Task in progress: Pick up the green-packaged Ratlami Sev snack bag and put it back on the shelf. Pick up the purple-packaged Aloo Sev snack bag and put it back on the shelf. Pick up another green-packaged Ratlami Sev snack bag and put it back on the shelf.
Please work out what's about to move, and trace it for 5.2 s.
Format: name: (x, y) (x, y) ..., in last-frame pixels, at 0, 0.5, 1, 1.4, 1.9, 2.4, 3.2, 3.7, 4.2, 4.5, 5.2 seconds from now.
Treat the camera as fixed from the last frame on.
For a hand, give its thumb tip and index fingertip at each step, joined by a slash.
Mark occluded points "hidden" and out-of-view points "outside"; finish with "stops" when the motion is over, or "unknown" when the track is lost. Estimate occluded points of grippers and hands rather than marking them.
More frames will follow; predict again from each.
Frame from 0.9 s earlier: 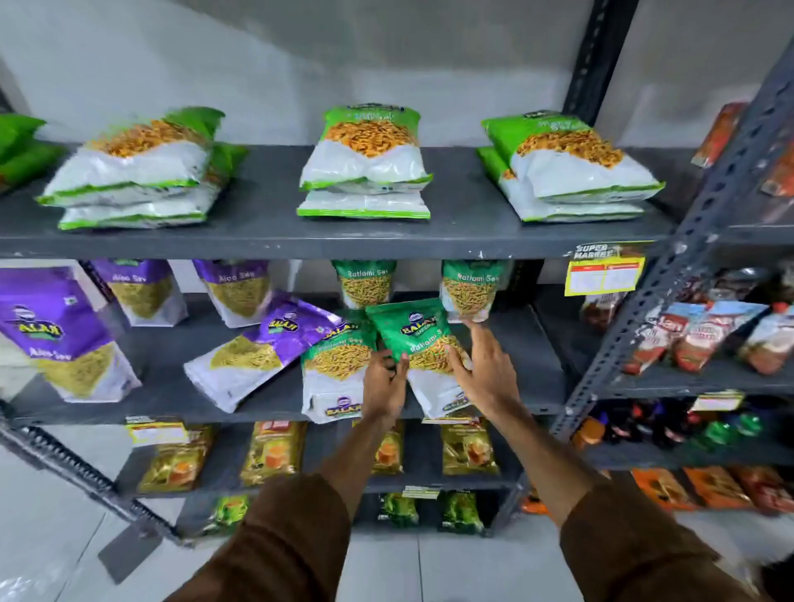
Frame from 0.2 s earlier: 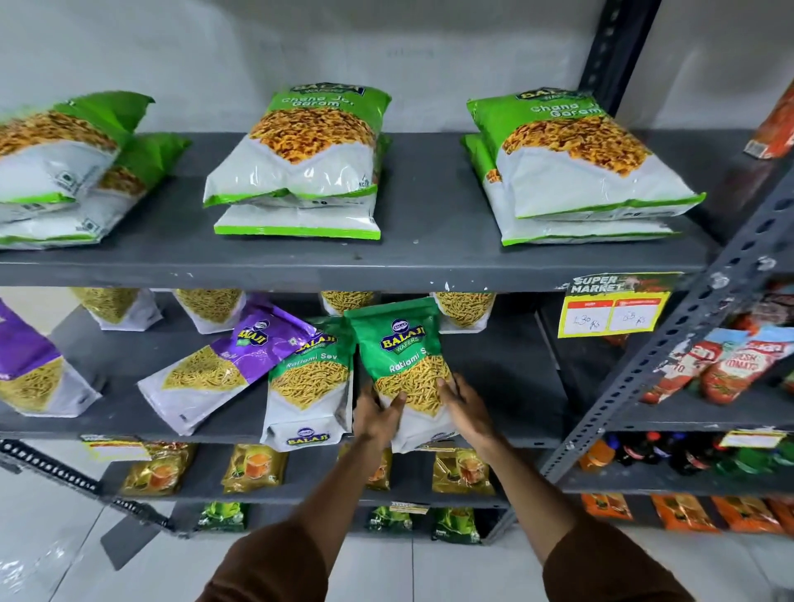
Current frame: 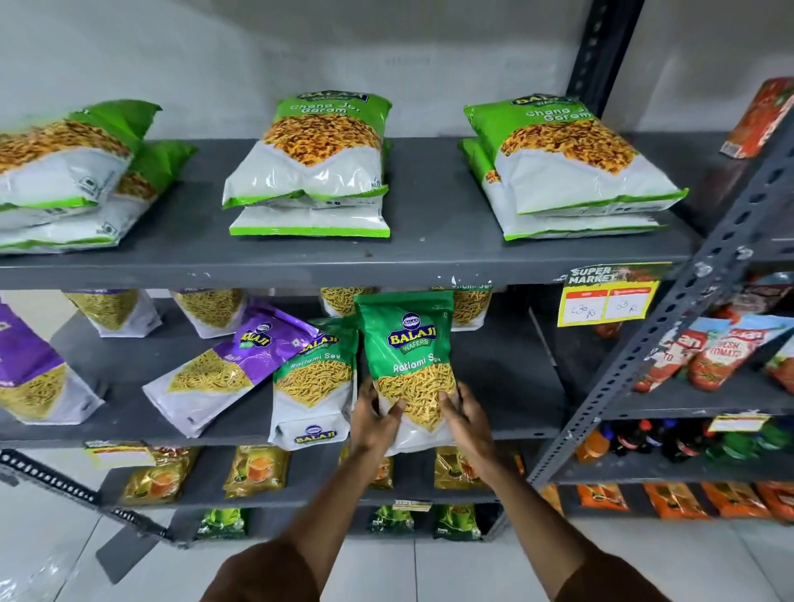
green Ratlami Sev snack bag: (411, 369) (415, 400) (446, 374) (468, 346) stops
green Ratlami Sev snack bag: (315, 380) (315, 380) (315, 380) (315, 380) (315, 380) (326, 389) (290, 422) (350, 355) (347, 348) stops
purple Aloo Sev snack bag: (228, 365) (228, 365) (228, 365) (228, 365) (228, 365) (228, 365) (228, 365) (228, 365) (220, 370) (245, 368) (150, 434)
left hand: (408, 405)/(373, 375) (380, 460)/(360, 402) (416, 421)/(398, 370) (450, 371)/(433, 342) (306, 362)/(288, 350) (300, 416)/(299, 423) (246, 491)/(244, 462) (332, 390)/(315, 366) (277, 353)/(278, 334) (188, 362)/(190, 362) (61, 488)/(74, 454)
right hand: (438, 397)/(440, 395) (428, 473)/(450, 439) (460, 425)/(476, 396) (476, 372)/(487, 363) (379, 387)/(389, 373) (324, 423)/(348, 406) (287, 511)/(347, 453) (358, 385)/(390, 353) (327, 407)/(352, 389) (220, 390)/(238, 391) (89, 498)/(175, 445)

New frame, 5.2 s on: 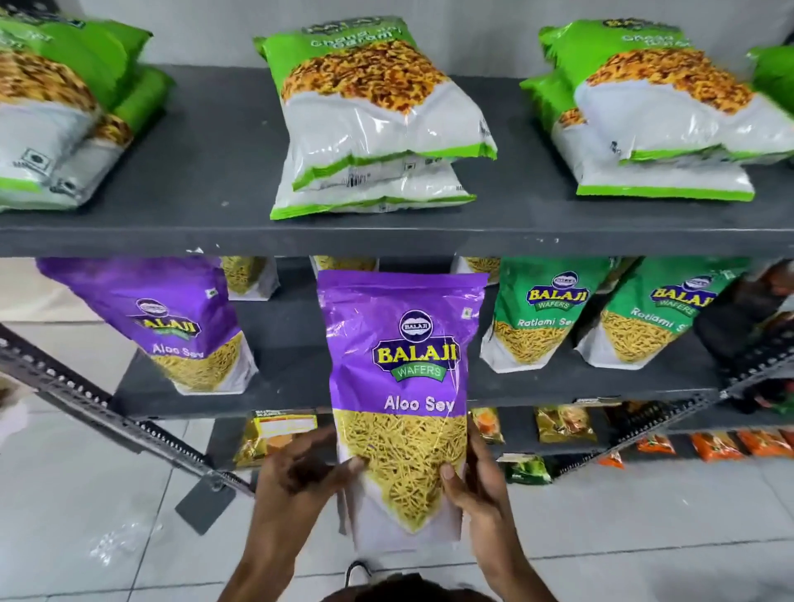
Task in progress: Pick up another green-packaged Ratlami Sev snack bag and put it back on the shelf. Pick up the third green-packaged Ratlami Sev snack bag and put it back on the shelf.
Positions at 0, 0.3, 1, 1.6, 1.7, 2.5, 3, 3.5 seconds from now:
purple Aloo Sev snack bag: (403, 410) (409, 414) (383, 328) (376, 327) (365, 327) (342, 328) stops
left hand: (365, 471)/(352, 435) (368, 477)/(354, 435) (354, 356)/(339, 331) (358, 376)/(335, 347) (350, 376)/(328, 347) (498, 362)/(476, 327) (542, 338)/(507, 325) (558, 358)/(519, 331)
right hand: (427, 481)/(444, 422) (449, 479)/(459, 416) (402, 368)/(406, 326) (385, 380)/(402, 344) (376, 378)/(392, 344) (556, 340)/(587, 323) (542, 346)/(554, 328) (590, 354)/(607, 330)

